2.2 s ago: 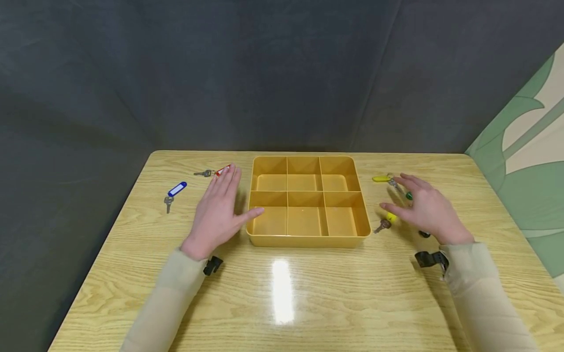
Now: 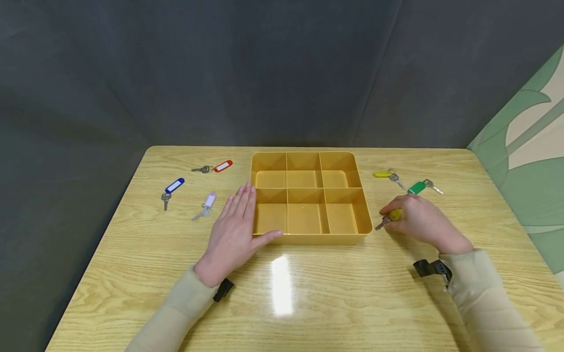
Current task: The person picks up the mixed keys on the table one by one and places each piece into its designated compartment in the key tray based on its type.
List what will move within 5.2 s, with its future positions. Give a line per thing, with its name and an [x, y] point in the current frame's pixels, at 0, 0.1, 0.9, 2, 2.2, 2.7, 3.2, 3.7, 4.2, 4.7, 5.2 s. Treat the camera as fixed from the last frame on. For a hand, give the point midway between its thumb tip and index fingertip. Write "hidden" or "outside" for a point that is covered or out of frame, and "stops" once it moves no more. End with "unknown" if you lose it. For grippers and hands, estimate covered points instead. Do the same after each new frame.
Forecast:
yellow six-compartment tray: [307, 197] [307, 197] [308, 204] [309, 208] stops
key with yellow tag: [390, 218] [391, 218] [395, 216] [395, 216] [395, 217] [390, 218] [392, 215] [394, 212] [397, 208] [397, 204] [392, 195]
left hand: [273, 211] [273, 211] [272, 221] [273, 223] unknown
right hand: [389, 219] [390, 219] [395, 219] [398, 220] [397, 220] [398, 220] [399, 212] [398, 207] [401, 202] [403, 196] [403, 189]

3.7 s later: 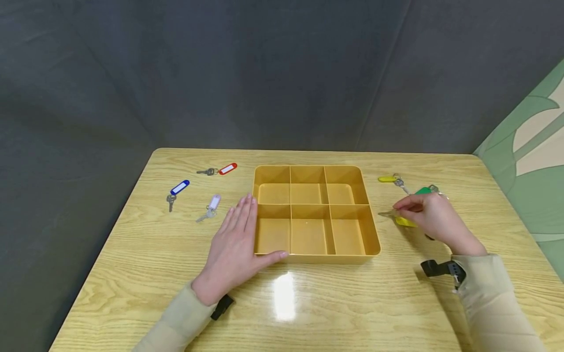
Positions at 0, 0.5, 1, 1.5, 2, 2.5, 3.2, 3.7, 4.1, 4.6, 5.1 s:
key with yellow tag: [398, 217] [402, 213] [402, 208] [397, 200] [398, 197] [397, 197] [397, 196] [397, 194] [399, 189] [400, 182] [400, 176]
right hand: [403, 211] [406, 207] [407, 201] [408, 194] [407, 191] [407, 191] [408, 191] [409, 187] [410, 181] [412, 173] [414, 167]

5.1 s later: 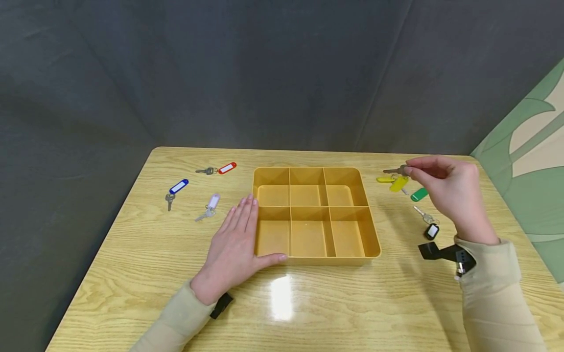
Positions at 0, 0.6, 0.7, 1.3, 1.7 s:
key with yellow tag: [399, 177] [397, 172] [396, 171] [391, 171] [388, 170]
right hand: [412, 168] [410, 162] [409, 162] [406, 161] [402, 160]

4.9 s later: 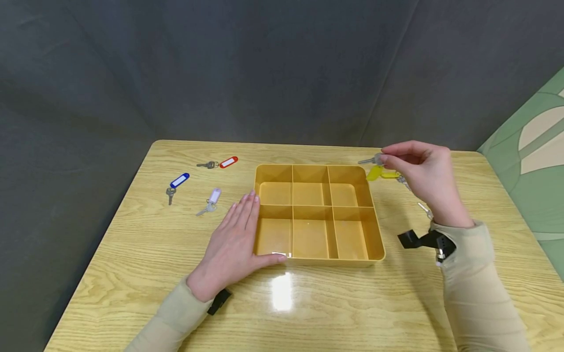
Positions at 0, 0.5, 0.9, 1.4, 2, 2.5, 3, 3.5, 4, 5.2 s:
key with yellow tag: [375, 166] [367, 171] [361, 177] [342, 191] stops
right hand: [389, 155] [381, 160] [374, 165] [367, 167] [375, 164] [380, 163] [384, 164] [391, 166] [399, 170] [414, 178]

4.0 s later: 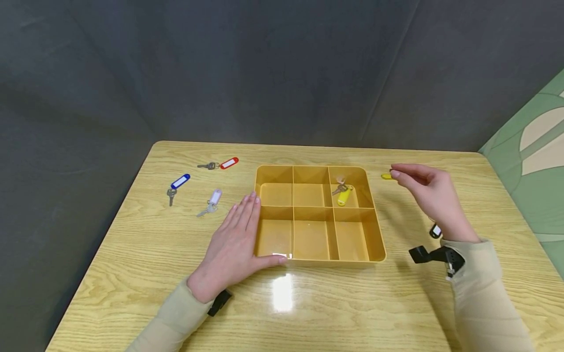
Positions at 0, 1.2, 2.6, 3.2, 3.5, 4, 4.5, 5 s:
right hand: [400, 171] [415, 179] [418, 179] [416, 175] [415, 172] [415, 171] [416, 170] [412, 172]

